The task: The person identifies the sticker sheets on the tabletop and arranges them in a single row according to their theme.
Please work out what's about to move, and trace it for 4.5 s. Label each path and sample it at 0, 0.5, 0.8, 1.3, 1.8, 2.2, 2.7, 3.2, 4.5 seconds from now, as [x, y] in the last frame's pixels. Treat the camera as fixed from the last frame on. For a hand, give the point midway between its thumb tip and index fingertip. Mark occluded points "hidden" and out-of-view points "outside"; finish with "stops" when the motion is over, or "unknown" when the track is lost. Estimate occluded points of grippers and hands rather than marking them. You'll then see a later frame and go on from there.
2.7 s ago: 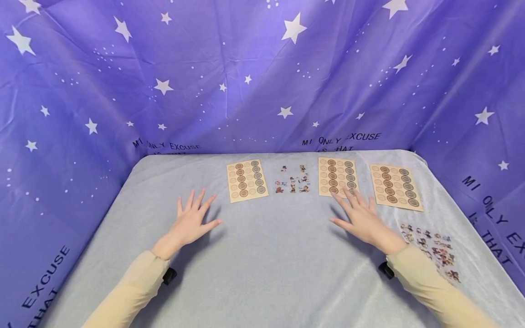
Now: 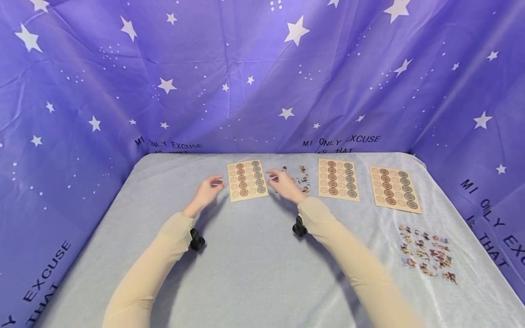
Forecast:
tan sheet of round stickers: [247, 180] [247, 180] [247, 180] [246, 181] [243, 182] [239, 187] [229, 194] [214, 200] [180, 218]
left hand: [227, 180] [231, 181] [230, 182] [233, 183] [229, 185] [223, 187] [211, 193] [195, 200] [161, 218]
right hand: [270, 176] [266, 177] [266, 177] [265, 179] [263, 182] [260, 187] [251, 194] [238, 201] [202, 218]

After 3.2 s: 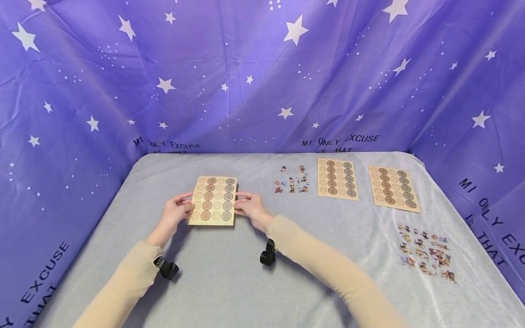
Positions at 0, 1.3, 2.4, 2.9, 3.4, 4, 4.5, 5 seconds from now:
tan sheet of round stickers: [213, 200] [179, 219] [167, 225] stops
left hand: [194, 200] [160, 218] [148, 226] [148, 230] [152, 218] [174, 208] [197, 202] [222, 199]
right hand: [237, 201] [201, 218] [187, 224] [187, 228] [200, 227] [225, 215] [251, 205] [276, 199]

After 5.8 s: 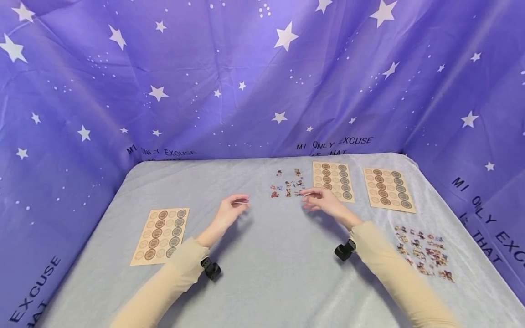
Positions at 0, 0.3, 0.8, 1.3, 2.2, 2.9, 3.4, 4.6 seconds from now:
left hand: [252, 202] [267, 204] [292, 198] [310, 193] [323, 188] [327, 186] [324, 185] [321, 186]
right hand: [308, 197] [322, 196] [343, 191] [352, 185] [358, 179] [357, 178] [356, 178] [359, 185]

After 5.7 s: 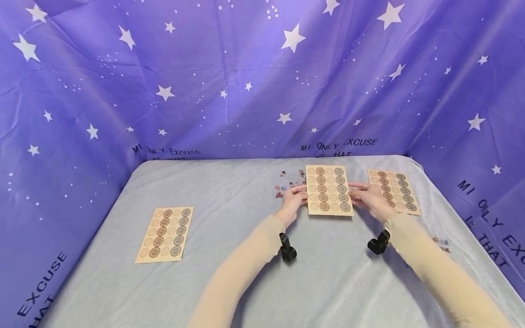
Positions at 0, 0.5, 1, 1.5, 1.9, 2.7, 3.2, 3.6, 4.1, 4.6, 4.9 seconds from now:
tan sheet of round stickers: [328, 190] [319, 191] [308, 193] [296, 196] [286, 202] [264, 210] [249, 215] [237, 220] [225, 223] [217, 225] [215, 227]
left hand: [313, 191] [303, 191] [291, 193] [279, 197] [268, 204] [246, 212] [231, 219] [218, 222] [205, 225] [197, 226] [195, 227]
right hand: [354, 189] [345, 190] [334, 192] [323, 195] [312, 202] [289, 209] [274, 214] [262, 217] [250, 222] [242, 225] [239, 226]

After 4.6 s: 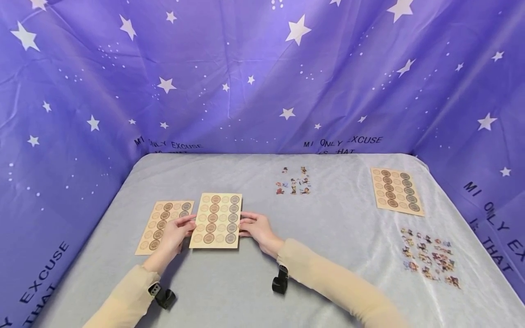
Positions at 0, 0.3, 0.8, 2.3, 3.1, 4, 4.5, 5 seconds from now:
left hand: [197, 221] [195, 222] [192, 224] [192, 227] [207, 214] [241, 201] [261, 198] [279, 197]
right hand: [242, 221] [239, 222] [236, 223] [235, 225] [258, 225] [299, 207] [324, 204] [344, 203]

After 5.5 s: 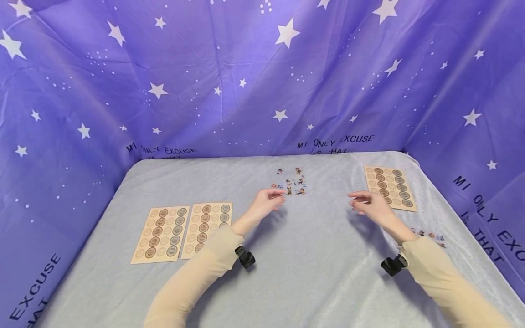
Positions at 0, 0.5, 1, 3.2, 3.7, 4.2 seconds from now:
tan sheet of round stickers: [390, 188] [390, 188] [390, 188] [389, 188] [383, 191] [378, 191]
left hand: [290, 196] [310, 193] [328, 192] [372, 203] [367, 202] [364, 202]
right hand: [356, 199] [377, 194] [390, 188] [410, 196] unknown

